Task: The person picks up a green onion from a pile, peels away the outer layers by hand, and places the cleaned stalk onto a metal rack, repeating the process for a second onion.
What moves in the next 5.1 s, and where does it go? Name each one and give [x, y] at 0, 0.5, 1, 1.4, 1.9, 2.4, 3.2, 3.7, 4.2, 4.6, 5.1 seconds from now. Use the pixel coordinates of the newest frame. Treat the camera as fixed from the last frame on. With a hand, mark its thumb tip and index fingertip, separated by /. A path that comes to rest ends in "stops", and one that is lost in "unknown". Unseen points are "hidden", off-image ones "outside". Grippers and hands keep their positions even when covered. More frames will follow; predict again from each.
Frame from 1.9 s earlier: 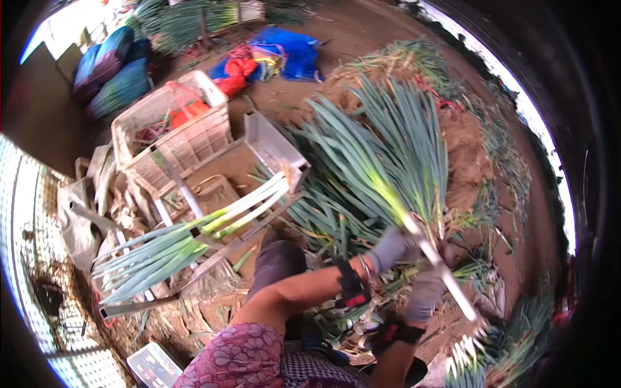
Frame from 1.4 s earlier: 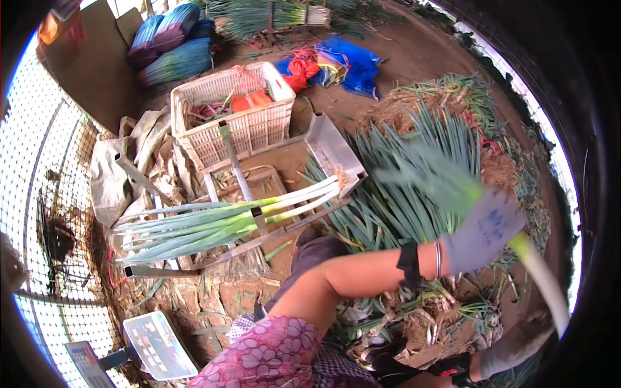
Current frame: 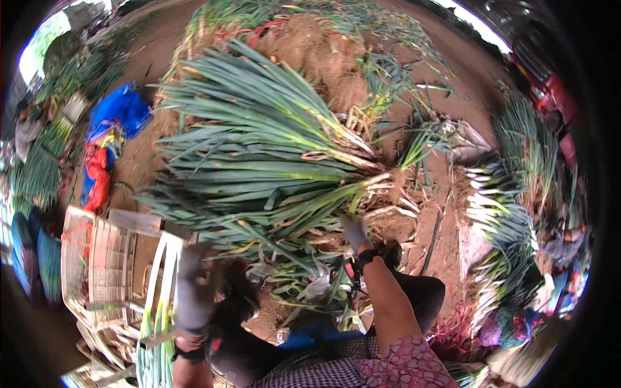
green onion with floppy leaves: [315, 211] [306, 215] [304, 176] [231, 217] [190, 228] [211, 228] [187, 221] [199, 208] [189, 230] [170, 217] [184, 215]
left hand: [216, 268]/[209, 246] [268, 262]/[266, 247] [281, 217]/[280, 197] [224, 213]/[235, 208] [178, 224]/[197, 208] [218, 226]/[218, 218] [187, 225]/[194, 214] [196, 225]/[207, 217] [172, 222]/[189, 204] [170, 218]/[182, 215] [216, 217]/[222, 222]
right hand: [340, 220]/[343, 218] [342, 194]/[341, 180] [345, 212]/[351, 198] [243, 230]/[247, 226] [306, 269]/[305, 254] [229, 257]/[235, 238] [236, 257]/[241, 250] [235, 252]/[240, 248] [269, 261]/[261, 256] [289, 283]/[289, 275] [267, 280]/[268, 276]

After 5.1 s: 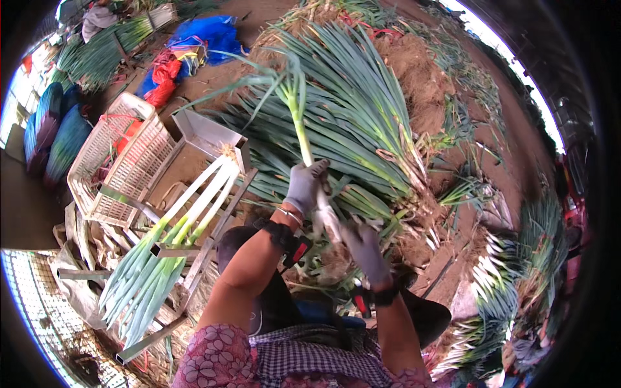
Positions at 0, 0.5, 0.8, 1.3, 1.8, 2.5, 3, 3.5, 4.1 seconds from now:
green onion with floppy leaves: [304, 144] [301, 147] [294, 136] [303, 125] [312, 126] [322, 114] [294, 131] [358, 197] [228, 32]
left hand: [331, 160]/[331, 168] [334, 158]/[338, 167] [322, 150]/[323, 160] [330, 149]/[329, 160] [336, 152]/[335, 162] [345, 147]/[349, 152] [326, 148]/[330, 153] [395, 208]/[423, 206] [267, 69]/[247, 50]
right hand: [346, 235]/[345, 233] [349, 235]/[352, 217] [365, 277]/[362, 273] [357, 253]/[362, 241] [359, 231]/[360, 223] [374, 247]/[371, 241] [357, 242]/[363, 221] [374, 194]/[382, 186] [403, 210]/[396, 201]

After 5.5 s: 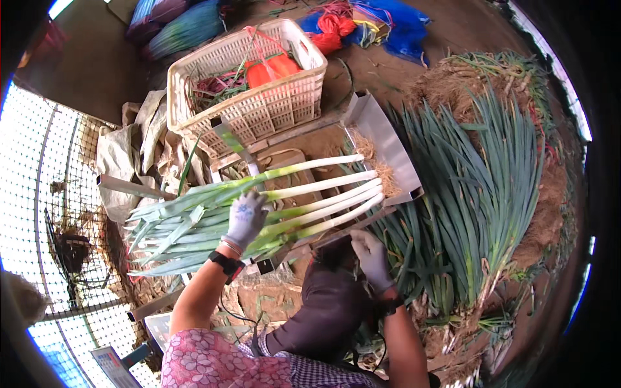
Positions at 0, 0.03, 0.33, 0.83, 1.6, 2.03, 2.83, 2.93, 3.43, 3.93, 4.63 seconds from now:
green onion with straight white stalk: [264, 197] [264, 197] [266, 206] [277, 220] outside outside hidden hidden hidden hidden hidden
green onion with floppy leaves: [254, 179] [254, 179] [254, 179] [254, 179] [254, 179] [254, 179] [254, 179] [254, 179] [246, 176] [258, 214] [274, 216]
left hand: [264, 212]/[264, 196] [261, 207]/[261, 190] [263, 219]/[262, 200] [254, 235]/[259, 217] outside [420, 377]/[431, 371] [282, 243]/[287, 225] [252, 213]/[255, 200] [249, 185]/[245, 169] [265, 222]/[259, 218] [263, 230]/[258, 219]
right hand: [354, 242]/[353, 233] [354, 237]/[354, 227] [349, 206]/[351, 185] [351, 217]/[359, 180] outside outside outside/[468, 387] [483, 367]/[492, 358] [368, 272]/[367, 261] [336, 205]/[339, 184] [316, 214]/[325, 193]

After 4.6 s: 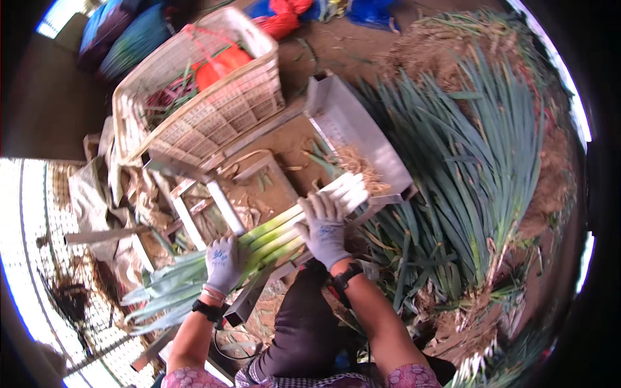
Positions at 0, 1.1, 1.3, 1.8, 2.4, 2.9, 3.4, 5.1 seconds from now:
green onion with floppy leaves: [247, 240] [245, 219] stops
thick green onion with broad leaves: hidden [482, 259] [482, 259] [482, 259] [482, 259] [471, 259] [544, 301] [496, 285]
slender green onion with dry leaf: hidden [487, 231] [487, 231] [479, 226] [465, 228] [474, 207] hidden hidden
left hand: [243, 250]/[236, 239] [174, 172]/[181, 156] [425, 307]/[440, 280] [432, 304]/[438, 292] [428, 305]/[434, 295] [432, 307]/[438, 295] [447, 304]/[454, 293] [489, 265]/[489, 260]
right hand: [297, 225]/[303, 199] [438, 284]/[452, 279] [465, 275]/[475, 274] [475, 269]/[481, 266] [474, 267]/[479, 265] [461, 284]/[471, 275] [529, 307]/[537, 302] [423, 318]/[423, 315]

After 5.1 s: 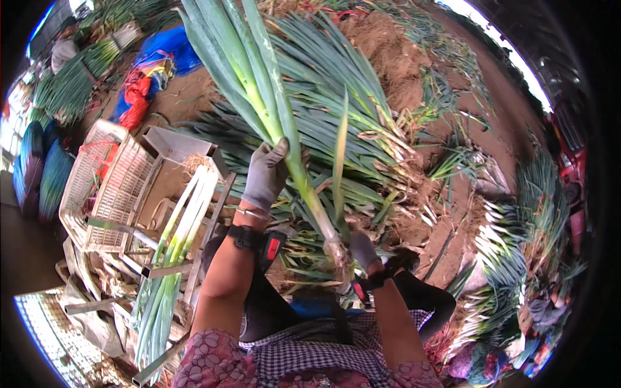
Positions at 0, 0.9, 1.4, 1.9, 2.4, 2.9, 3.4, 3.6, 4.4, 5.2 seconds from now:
thick green onion with broad leaves: [281, 145] [260, 140] [257, 155] [228, 141] [217, 128] [222, 123] [225, 134] [246, 130] [234, 161] [276, 234]
left hand: [276, 142]/[285, 140] [261, 133]/[266, 131] [268, 147]/[268, 154] [248, 133]/[248, 141] [232, 136]/[244, 134] [239, 131]/[251, 124] [233, 131]/[246, 127] [255, 136]/[264, 130] [237, 163]/[239, 143] [301, 243]/[298, 214]
right hand: [339, 231]/[339, 229] [331, 241]/[333, 231] [332, 250]/[325, 255] [344, 236]/[354, 209] [300, 212]/[309, 196] [319, 209]/[327, 195] [397, 194]/[406, 179] [265, 173]/[273, 133] [353, 182]/[353, 164] [344, 192]/[349, 194]

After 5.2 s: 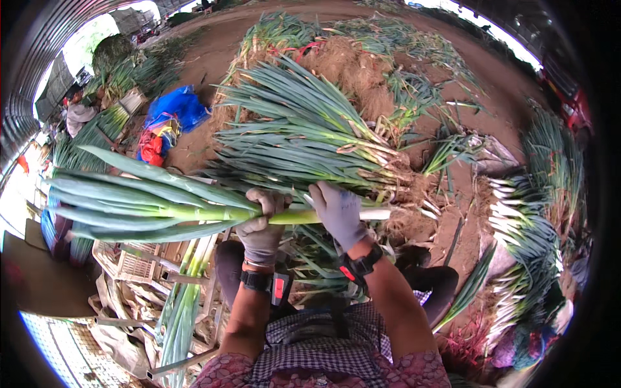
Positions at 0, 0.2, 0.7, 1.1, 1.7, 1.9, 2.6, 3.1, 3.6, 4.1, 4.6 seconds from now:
thick green onion with broad leaves: [247, 214] [252, 217] [234, 215] [237, 201] [307, 127] [404, 113] [541, 198] hidden hidden hidden hidden
slender green onion with dry leaf: hidden hidden hidden hidden hidden hidden hidden hidden [340, 149] [340, 149] [337, 166]
left hand: [264, 219]/[263, 201] [259, 230]/[260, 220] [235, 221]/[229, 198] [222, 197]/[219, 187] [317, 117]/[325, 104] [419, 103]/[413, 102] [494, 215]/[498, 206] [363, 213]/[365, 217] [323, 212]/[325, 216] [332, 215]/[335, 217] [333, 219]/[335, 220]
right hand: [313, 189]/[320, 191] [352, 182]/[352, 190] [375, 197]/[376, 199] [368, 205]/[366, 197] [381, 230]/[382, 216] [394, 254]/[386, 239] [512, 218]/[510, 214] [453, 230]/[449, 227] [446, 181]/[447, 181] [380, 163]/[386, 153] [376, 184]/[375, 175]

